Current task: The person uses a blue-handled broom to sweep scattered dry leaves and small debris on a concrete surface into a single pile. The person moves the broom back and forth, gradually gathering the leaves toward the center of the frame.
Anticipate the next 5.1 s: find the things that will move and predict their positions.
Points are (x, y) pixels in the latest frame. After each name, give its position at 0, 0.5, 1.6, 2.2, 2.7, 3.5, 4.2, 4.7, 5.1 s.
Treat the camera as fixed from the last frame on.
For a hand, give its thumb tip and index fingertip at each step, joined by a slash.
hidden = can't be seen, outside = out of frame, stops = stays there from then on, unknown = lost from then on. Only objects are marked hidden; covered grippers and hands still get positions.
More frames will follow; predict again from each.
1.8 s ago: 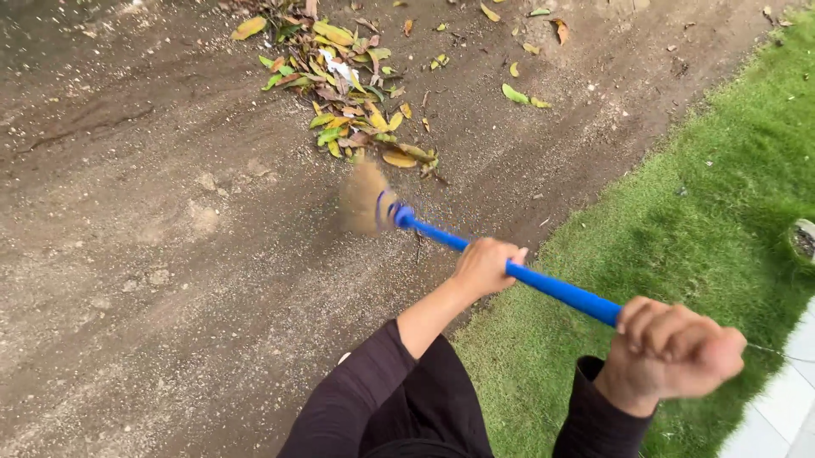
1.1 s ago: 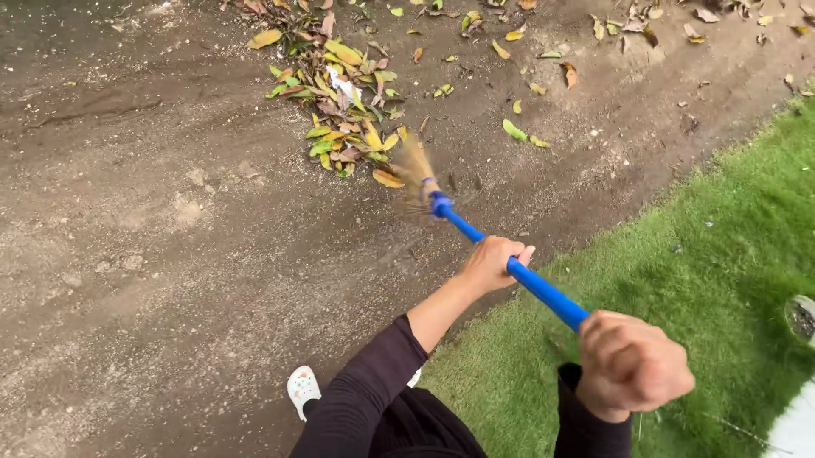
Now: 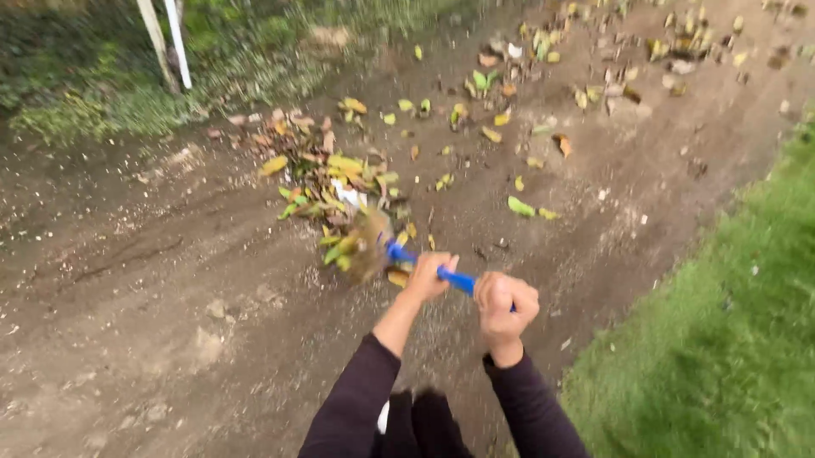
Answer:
blue-handled broom: (418, 261) (386, 222) (433, 208) (420, 168) (488, 145) (520, 173) (552, 210) (599, 184) (555, 189)
pile of dry leaves and debris: (337, 197) (353, 190) (365, 155) (364, 145) (393, 129) (419, 145) (445, 167) (470, 151) (460, 149)
left hand: (458, 270)/(447, 276) (437, 235)/(434, 235) (464, 227)/(470, 209) (458, 191)/(463, 176) (519, 169)/(524, 155) (555, 187)/(555, 166) (585, 217)/(585, 205) (618, 187)/(618, 177) (576, 192)/(575, 181)
right hand: (497, 282)/(487, 318) (551, 220)/(522, 245) (549, 153)/(544, 176) (563, 113)/(550, 141) (639, 90)/(632, 119) (735, 91)/(712, 130) (793, 137)/(761, 172) (800, 105)/(776, 144) (686, 120)/(691, 139)

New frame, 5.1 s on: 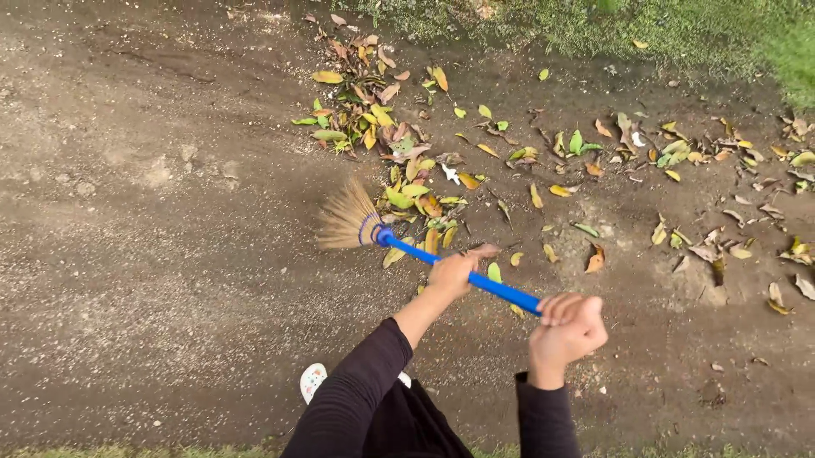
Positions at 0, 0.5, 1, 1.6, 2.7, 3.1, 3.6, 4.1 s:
blue-handled broom: (429, 258) (433, 212) (421, 167) (417, 128) (416, 28) (382, 39) (362, 2) outside
pile of dry leaves and debris: (392, 153) (384, 130) (362, 95) (368, 78) (376, 29) (370, 25) (360, 29) outside
left hand: (472, 285)/(480, 273) (484, 251)/(487, 239) (471, 204)/(476, 197) (457, 159)/(465, 152) (460, 79)/(467, 64) (415, 77)/(424, 73) (399, 45)/(405, 38) (437, 35)/(441, 21)
right hand: (587, 299)/(567, 321) (651, 272)/(614, 294) (546, 172)/(520, 202) (547, 90)/(520, 118) outside/(548, 23) (477, 3)/(457, 18) outside/(449, 9) outside

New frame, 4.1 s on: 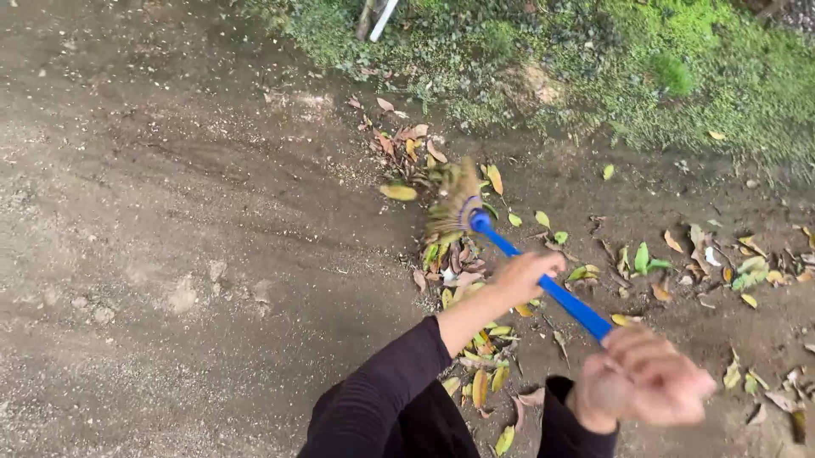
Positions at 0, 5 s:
blue-handled broom: (512, 252) outside
pile of dry leaves and debris: (456, 261) (442, 79)
left hand: (545, 282)/(555, 275) (487, 60)/(498, 54)
right hand: (694, 378)/(638, 379) outside

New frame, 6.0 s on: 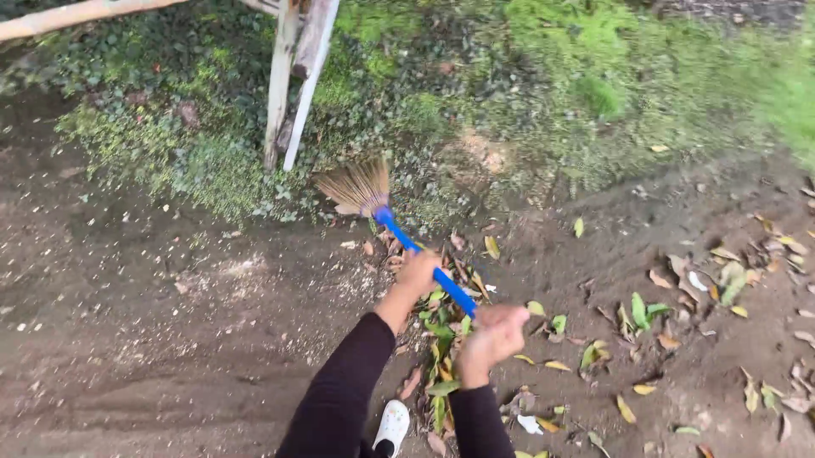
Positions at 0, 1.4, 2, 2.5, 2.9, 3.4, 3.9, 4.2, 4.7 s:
blue-handled broom: (413, 249) (377, 171) (411, 181) (400, 180) (419, 175) (449, 206) (385, 209) (422, 206) (429, 216)
pile of dry leaves and debris: (443, 324) (443, 324) (443, 324) (443, 324) (443, 324) (443, 319) (437, 300) (429, 298) (441, 309)
left hand: (441, 267)/(437, 265) (422, 201)/(405, 207) (453, 215)/(453, 207) (449, 203)/(444, 211) (483, 200)/(468, 217) (513, 232)/(491, 254) (432, 237)/(429, 236) (488, 231)/(469, 250) (487, 247)/(477, 254)
right hand: (530, 312)/(495, 325) (463, 209)/(447, 220) (539, 199)/(511, 216) (519, 193)/(509, 211) (621, 213)/(584, 235) (652, 274)/(611, 283) (521, 227)/(504, 243) (667, 281)/(617, 281) (647, 264)/(610, 272)

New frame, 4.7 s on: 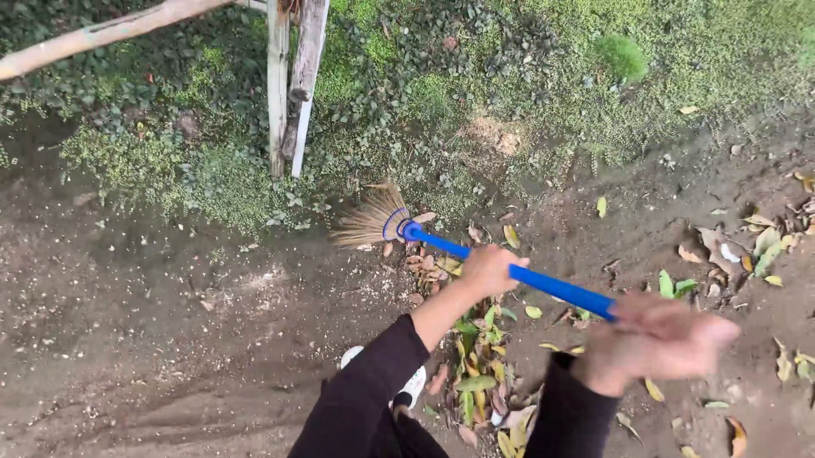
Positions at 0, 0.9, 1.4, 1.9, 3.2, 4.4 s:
blue-handled broom: (461, 252) (515, 264) (519, 269) (478, 226) (513, 260) (574, 259)
pile of dry leaves and debris: (476, 341) (487, 349) (496, 352) (491, 314) (495, 340) (509, 348)
left hand: (521, 273)/(511, 282) (572, 295)/(548, 307) (556, 305)/(549, 309) (502, 256)/(500, 253) (548, 284)/(548, 289) (623, 288)/(602, 305)
right hand: (716, 332)/(673, 340) (779, 409)/(711, 404) (788, 382)/(718, 388) (626, 280)/(599, 287) (724, 331)/(683, 343) outside/(778, 438)

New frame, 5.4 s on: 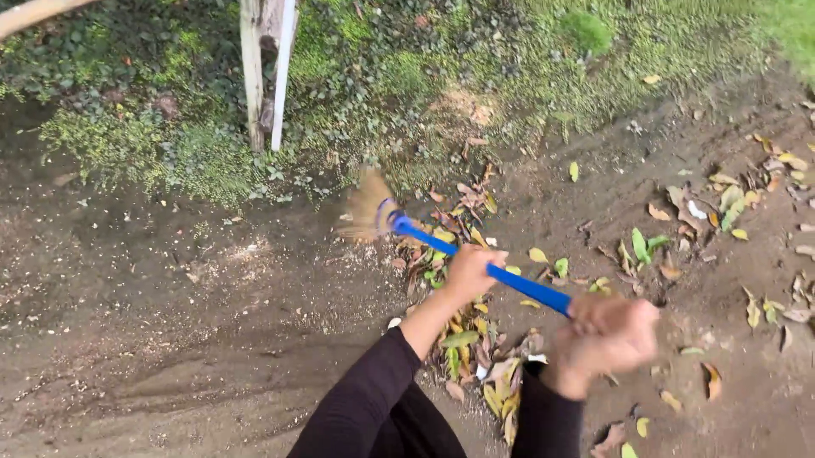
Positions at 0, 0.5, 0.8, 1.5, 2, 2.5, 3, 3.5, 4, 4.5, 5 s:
blue-handled broom: (450, 249) (453, 294) (542, 312) (515, 349) (525, 357) (627, 424) outside outside outside outside outside
pile of dry leaves and debris: (461, 318) (474, 339) (496, 345) (521, 358) (522, 378) (539, 407) (546, 430) (584, 441) (622, 450) outside outside
left hand: (511, 266)/(496, 279) (505, 301)/(485, 316) (581, 330)/(569, 336) (551, 353)/(549, 364) (564, 352)/(558, 369) (681, 427)/(651, 445) (608, 455)/outside outside outside outside outside
right hand: (658, 315)/(624, 341) (598, 341)/(583, 362) (673, 408)/(656, 439) (685, 415)/(670, 437) outside outside outside outside outside outside outside

